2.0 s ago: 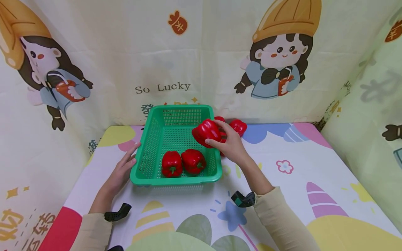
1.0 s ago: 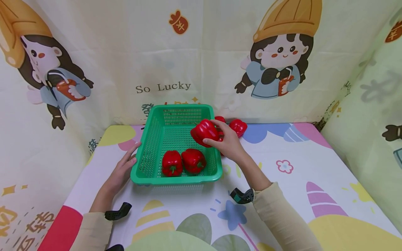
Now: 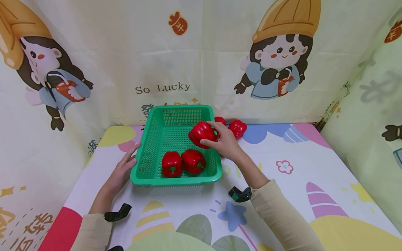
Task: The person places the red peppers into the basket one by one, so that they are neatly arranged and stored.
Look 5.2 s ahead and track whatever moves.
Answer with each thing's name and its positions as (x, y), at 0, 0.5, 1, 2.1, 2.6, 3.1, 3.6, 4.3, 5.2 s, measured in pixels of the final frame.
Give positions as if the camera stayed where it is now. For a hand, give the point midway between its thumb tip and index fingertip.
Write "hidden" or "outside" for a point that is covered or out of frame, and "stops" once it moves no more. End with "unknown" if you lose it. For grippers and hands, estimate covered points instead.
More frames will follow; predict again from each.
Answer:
red bell pepper: (203, 135) (201, 137) (188, 133) stops
right hand: (203, 132) (202, 133) (203, 133) (212, 133) (217, 134) (220, 134) (224, 135) (229, 139) (231, 141)

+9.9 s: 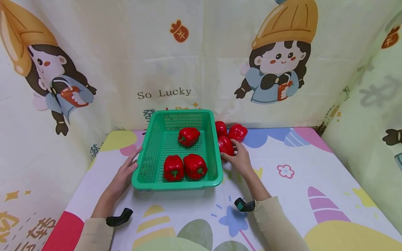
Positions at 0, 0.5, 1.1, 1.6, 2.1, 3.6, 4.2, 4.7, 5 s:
red bell pepper: (225, 146) (227, 145) (227, 145) (228, 144) (228, 144) (230, 142) (230, 141) stops

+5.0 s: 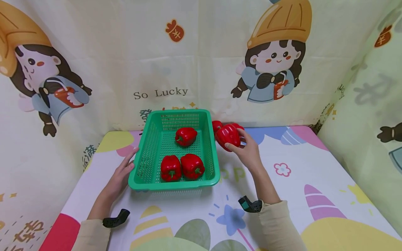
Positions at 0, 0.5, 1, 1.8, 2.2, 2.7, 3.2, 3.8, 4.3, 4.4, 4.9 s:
red bell pepper: (228, 138) (227, 137) (226, 137) (220, 139) (219, 139) (217, 140) (215, 140) (212, 142) (211, 142) (211, 142) (166, 147)
right hand: (231, 136) (232, 135) (229, 136) (224, 138) (222, 139) (221, 139) (218, 140) stops

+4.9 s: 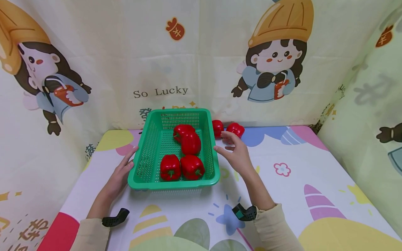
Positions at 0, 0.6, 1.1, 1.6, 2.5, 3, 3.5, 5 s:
right hand: (218, 141) (222, 139) (226, 138) (228, 138) (233, 136) (234, 136) (236, 135) (238, 131)

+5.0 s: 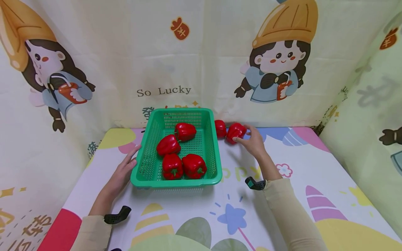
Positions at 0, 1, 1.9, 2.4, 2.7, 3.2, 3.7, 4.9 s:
red bell pepper: (236, 133) (236, 133) (237, 133) (237, 133) (236, 133) (236, 133) (237, 132) (237, 124)

